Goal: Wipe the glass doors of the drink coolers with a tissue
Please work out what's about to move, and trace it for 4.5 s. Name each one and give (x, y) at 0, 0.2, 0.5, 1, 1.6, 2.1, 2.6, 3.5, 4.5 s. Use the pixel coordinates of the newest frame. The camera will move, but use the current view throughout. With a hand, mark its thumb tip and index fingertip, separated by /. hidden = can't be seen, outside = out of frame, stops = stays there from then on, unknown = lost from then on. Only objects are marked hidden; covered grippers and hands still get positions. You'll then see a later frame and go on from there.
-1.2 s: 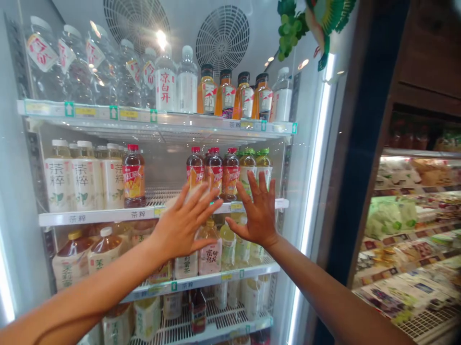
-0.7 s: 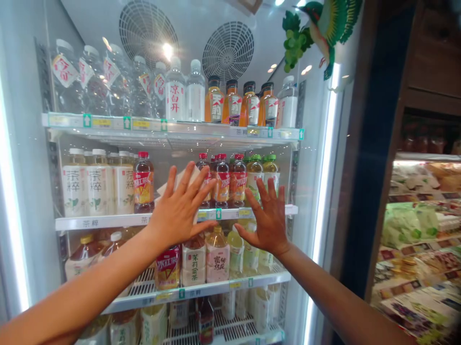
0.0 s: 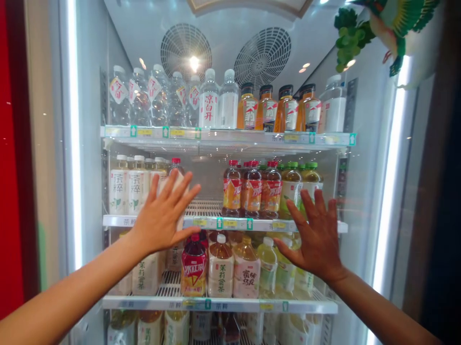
white tissue: (171, 195) (159, 224) (135, 196) (123, 240) (118, 202) (188, 222) (227, 190) (218, 243) (153, 245)
left hand: (200, 239)/(201, 197) (194, 247)/(190, 202) (175, 227)/(159, 186) (163, 250)/(154, 208) (161, 228)/(140, 186) (218, 255)/(219, 206) (264, 247)/(266, 199) (253, 274)/(260, 228) (181, 268)/(170, 242)

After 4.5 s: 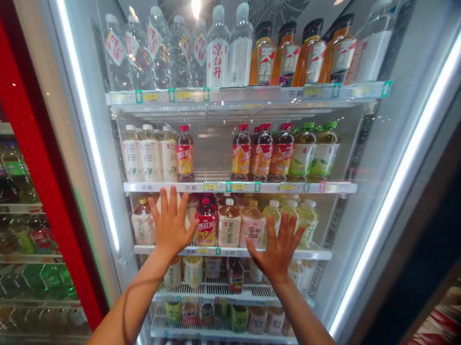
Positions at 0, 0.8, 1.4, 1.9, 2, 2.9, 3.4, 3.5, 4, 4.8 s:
white tissue: (171, 204) (168, 250) (209, 217) (251, 199) (251, 194) (237, 179) (250, 148) (240, 171) (239, 224) (320, 217)
left hand: (197, 223)/(186, 201) (188, 243)/(178, 224) (240, 248)/(230, 212) (255, 249)/(253, 197) (242, 225)/(243, 188) (211, 206)/(208, 181) (203, 225)/(202, 204) (203, 226)/(201, 205) (201, 235)/(197, 216) (196, 243)/(196, 230)

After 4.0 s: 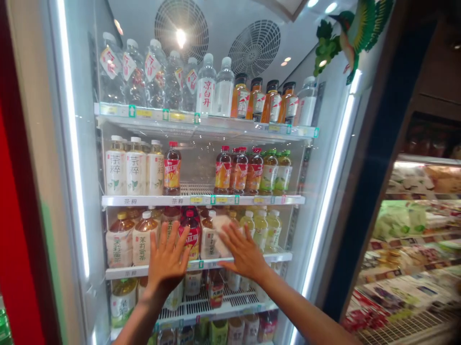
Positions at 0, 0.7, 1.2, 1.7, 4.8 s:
white tissue: (224, 234) (286, 224) (255, 229) (234, 233) hidden
left hand: (189, 247)/(187, 228) (182, 257)/(186, 242) (115, 286)/(108, 262) (79, 281)/(57, 266) unknown
right hand: (218, 259)/(220, 234) (254, 237)/(277, 220) (239, 243)/(255, 220) (217, 247)/(231, 227) unknown

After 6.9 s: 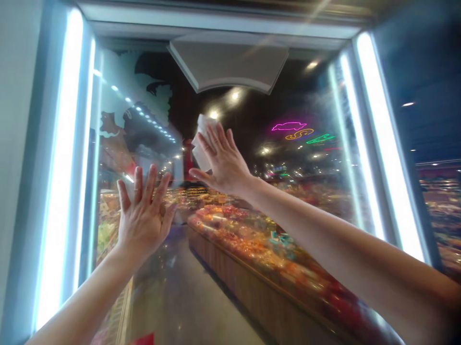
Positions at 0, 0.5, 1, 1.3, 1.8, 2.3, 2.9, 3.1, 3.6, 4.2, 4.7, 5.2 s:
white tissue: (205, 141) (210, 162) (288, 157) (321, 165) (315, 162) (235, 236) (181, 264) (195, 211) (208, 278) (285, 295) (305, 249) (328, 304)
left hand: (173, 204)/(168, 174) (194, 189)/(194, 159) (249, 181)/(248, 151) (281, 183)/(285, 152) (270, 192)/(274, 160) (204, 243)/(206, 211) (167, 280)/(161, 250) (163, 288)/(157, 258) (171, 295)/(163, 266) (249, 319)/(246, 285) (268, 323)/(267, 291) (263, 323)/(265, 295)
right hand: (183, 187)/(188, 144) (207, 192)/(202, 150) (276, 185)/(289, 142) (305, 197)/(324, 155) (287, 198)/(309, 156) (240, 281)/(237, 214) (189, 312)/(177, 245) (179, 278)/(183, 218) (209, 341)/(201, 273) (270, 327)/(281, 277) (293, 295)/(310, 260) (310, 321)/(327, 285)

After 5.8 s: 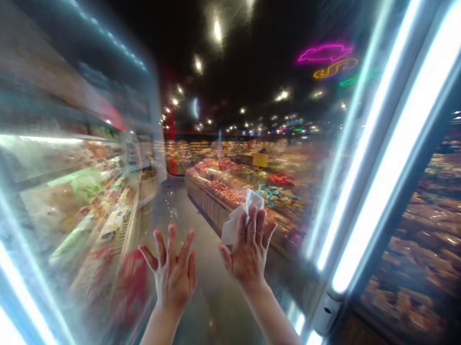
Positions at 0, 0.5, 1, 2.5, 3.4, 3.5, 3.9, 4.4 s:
white tissue: (243, 216) (192, 256) (158, 227) (266, 189) (180, 236) (181, 199) (165, 231) (171, 200)
left hand: (190, 253)/(190, 234) (149, 255)/(142, 237) (121, 259)/(109, 240) (184, 240)/(180, 221) (143, 238)/(134, 217) (144, 238)/(137, 217) stops
right hand: (218, 250)/(239, 223) (174, 266)/(191, 242) (138, 254)/(149, 228) (237, 222)/(253, 186) (178, 280)/(173, 235) (172, 242)/(176, 194) (161, 285)/(153, 231) (160, 259)/(157, 203)

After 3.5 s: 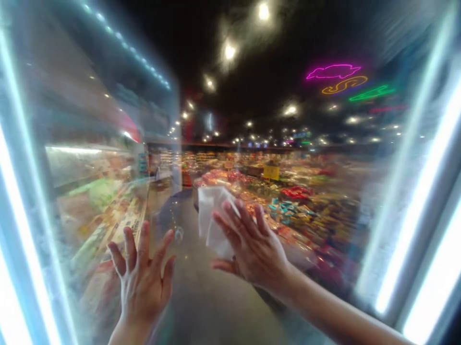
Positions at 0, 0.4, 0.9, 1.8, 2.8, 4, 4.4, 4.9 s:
white tissue: (218, 217) (195, 250) (205, 216) (163, 224) (159, 209) (167, 263) (175, 225) (163, 238)
left hand: (170, 255)/(171, 234) (175, 256)/(173, 235) (173, 256)/(172, 235) (135, 254)/(127, 235) (133, 264)/(125, 246) (135, 286)/(128, 268) (136, 287)/(128, 270) (135, 285)/(133, 268)
right hand: (207, 264)/(215, 212) (193, 314)/(184, 250) (193, 283)/(193, 220) (159, 283)/(150, 226) (139, 267)/(143, 209) (154, 309)/(152, 264) (159, 272)/(161, 226) (158, 288)/(149, 239)

